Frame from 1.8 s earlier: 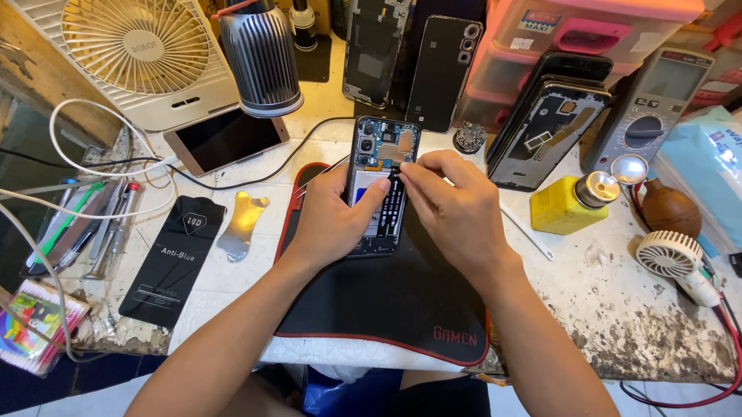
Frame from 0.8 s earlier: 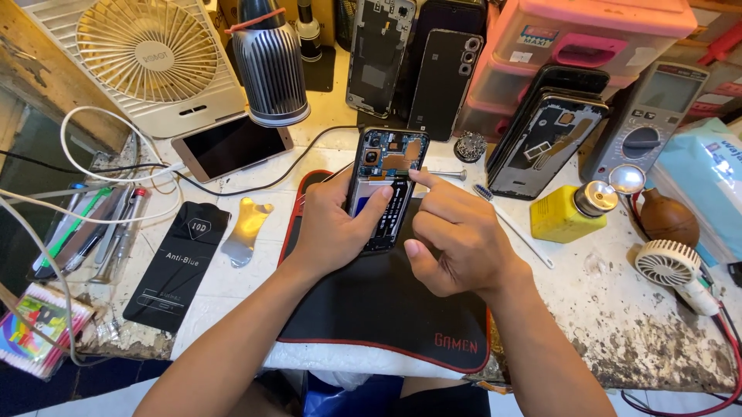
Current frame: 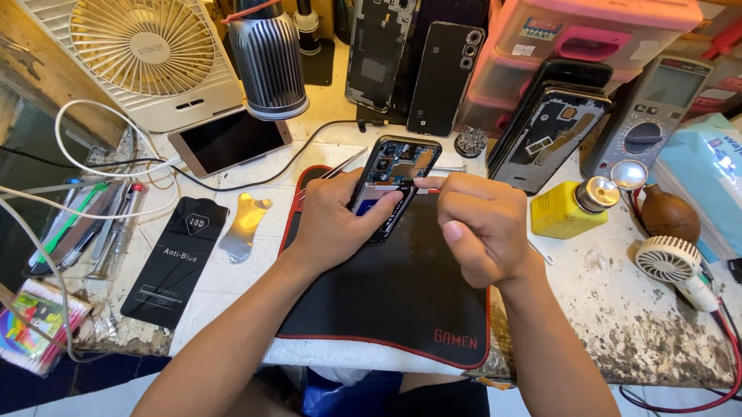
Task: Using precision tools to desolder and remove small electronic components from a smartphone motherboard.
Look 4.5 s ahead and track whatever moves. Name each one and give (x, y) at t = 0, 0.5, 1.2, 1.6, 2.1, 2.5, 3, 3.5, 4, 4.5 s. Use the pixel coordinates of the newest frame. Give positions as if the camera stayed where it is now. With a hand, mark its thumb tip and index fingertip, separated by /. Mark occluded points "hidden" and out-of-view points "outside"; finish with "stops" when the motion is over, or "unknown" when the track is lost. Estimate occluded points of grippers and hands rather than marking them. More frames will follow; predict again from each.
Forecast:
opened smartphone with exposed motherboard and battery: (390, 189) (393, 192) (393, 194) (393, 198) (388, 193) (382, 190) (379, 204) (381, 192) stops
left hand: (396, 192)/(384, 197) (399, 198)/(389, 200) (405, 197)/(394, 196) (394, 185)/(397, 195) (394, 190)/(395, 181) (385, 182)/(392, 178) (374, 200)/(390, 189) (377, 193)/(386, 174) (378, 180)/(388, 174) (382, 186)/(390, 176)
right hand: (447, 226)/(450, 241) (483, 205)/(476, 235) (488, 214)/(475, 244) (504, 229)/(474, 258) (501, 220)/(462, 248) (452, 165)/(441, 156) (406, 200)/(400, 203) (416, 185)/(404, 196) (415, 182)/(403, 196) (416, 174)/(406, 194)

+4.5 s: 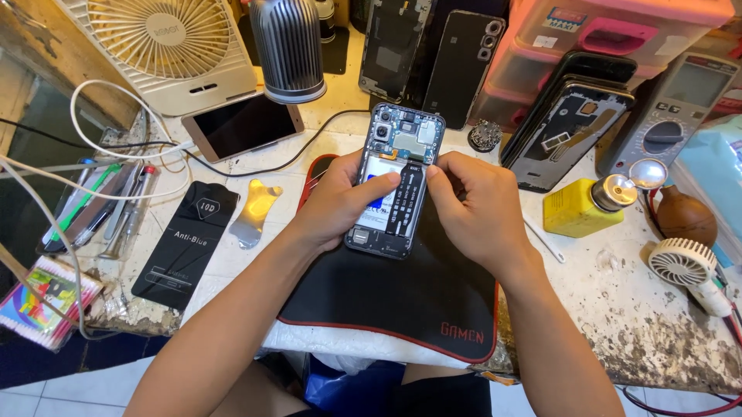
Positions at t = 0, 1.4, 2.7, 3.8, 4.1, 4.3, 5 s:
opened smartphone with exposed motherboard and battery: (395, 181) (445, 204) (415, 237) stops
slim silver precision screwdriver: (461, 162) (461, 162) (461, 162) (416, 181) (411, 188) (402, 193) (396, 199)
left hand: (397, 175)/(404, 166) (309, 119)/(306, 145) (323, 165)/(320, 161) (396, 219)/(404, 208) (385, 218)/(394, 212) (359, 210)/(359, 203) (359, 221)/(356, 217)
right hand: (432, 164)/(421, 184) (430, 245)/(441, 174) (406, 246)/(419, 197) (409, 183)/(400, 167) (387, 203)/(406, 173) (390, 204)/(403, 186) (384, 204)/(392, 185)

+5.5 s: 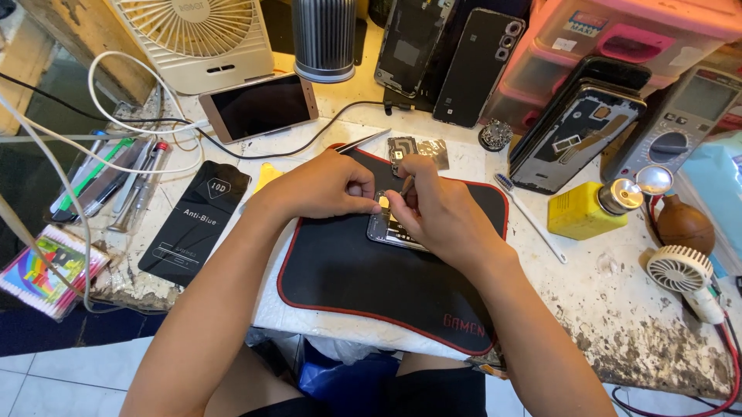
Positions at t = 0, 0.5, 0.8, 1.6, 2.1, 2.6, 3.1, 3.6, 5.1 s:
slim silver precision screwdriver: (406, 186) (404, 186) (397, 199) (410, 180) (410, 184) (411, 181) (428, 169) (418, 165) (402, 168)
left hand: (377, 208)/(370, 206) (381, 207)/(370, 207) (380, 207)/(368, 205) (378, 184)/(374, 191) (379, 186)/(376, 195) (378, 194)/(380, 195) (369, 186)/(363, 185) (362, 173)/(348, 185) (367, 159)/(343, 180)
right hand: (395, 194)/(401, 176) (394, 191)/(398, 175) (398, 220)/(396, 184) (402, 188)/(400, 184) (398, 187)/(398, 183) (400, 186)/(405, 177) (415, 171)/(426, 165) (408, 171)/(412, 162) (397, 174)/(394, 170)

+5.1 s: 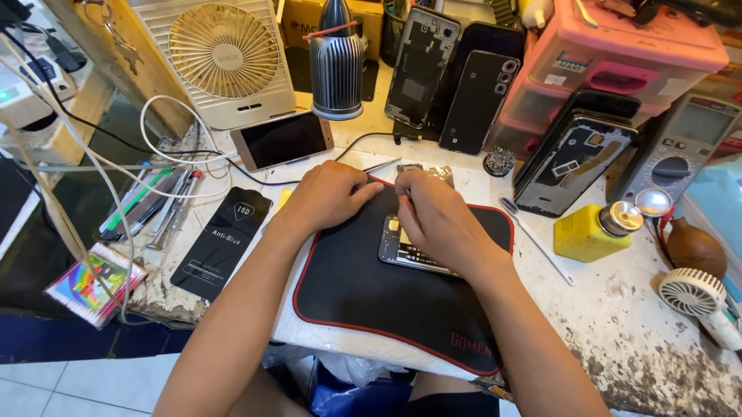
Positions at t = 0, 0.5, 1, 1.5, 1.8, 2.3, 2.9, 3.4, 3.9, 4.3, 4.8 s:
left hand: (376, 184)/(355, 203) (379, 188)/(371, 200) (383, 196)/(375, 203) (390, 214)/(391, 210) (392, 218)/(397, 214) (376, 199)/(377, 203) (375, 197)/(375, 203) (374, 197)/(374, 202) (376, 198)/(375, 203) (376, 205)/(376, 207) (388, 258)/(394, 216)
right hand: (403, 198)/(400, 194) (399, 195)/(406, 191) (403, 191)/(409, 183) (408, 191)/(409, 183) (410, 192)/(413, 184) (404, 192)/(406, 183) (405, 193)/(405, 182) (402, 193)/(404, 182) (403, 192)/(404, 182) (400, 192)/(403, 181) (388, 207)/(403, 182)

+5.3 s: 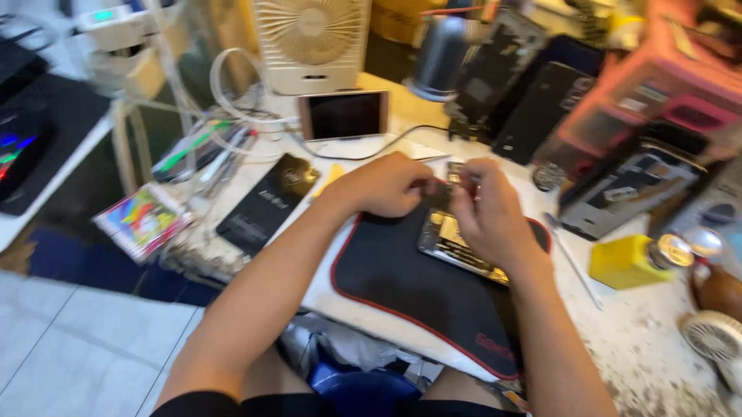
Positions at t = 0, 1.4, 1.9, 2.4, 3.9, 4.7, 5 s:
slim silver precision screwdriver: (473, 189) (517, 198) (479, 181) (486, 178) (469, 196) (466, 201) (468, 205)
left hand: (420, 194)/(430, 196) (470, 232)/(476, 226) (432, 220)/(438, 212) (435, 212)/(434, 210) (429, 176)/(420, 186) stops
right hand: (462, 189)/(465, 176) (504, 201)/(512, 192) (456, 178)/(470, 177) (477, 185)/(482, 172) (465, 195)/(464, 193) (457, 206)/(459, 199) (457, 210)/(459, 204)

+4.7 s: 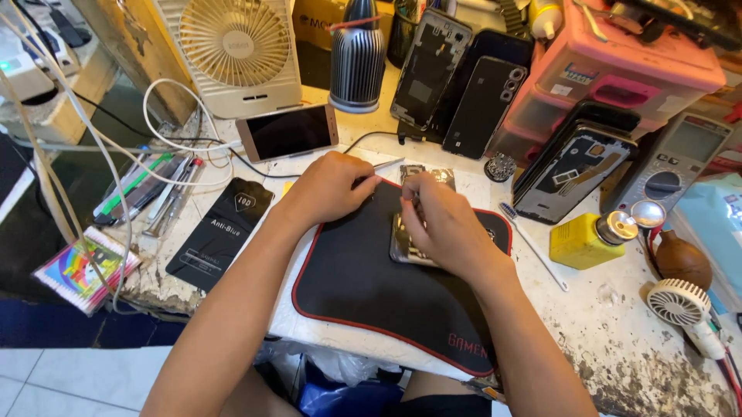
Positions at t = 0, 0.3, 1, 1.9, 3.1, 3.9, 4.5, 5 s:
left hand: (377, 178)/(371, 189) (378, 182)/(376, 189) (399, 260)/(399, 215) (392, 229)/(402, 211) (375, 193)/(377, 196) (393, 252)/(402, 208) (384, 218)/(399, 203) (387, 218)/(399, 210)
right hand: (405, 205)/(406, 198) (406, 209)/(407, 202) (410, 196)/(415, 191) (418, 200)/(417, 189) (409, 206)/(407, 194) (399, 220)/(409, 197) (403, 202)/(412, 197) (403, 204)/(405, 193)

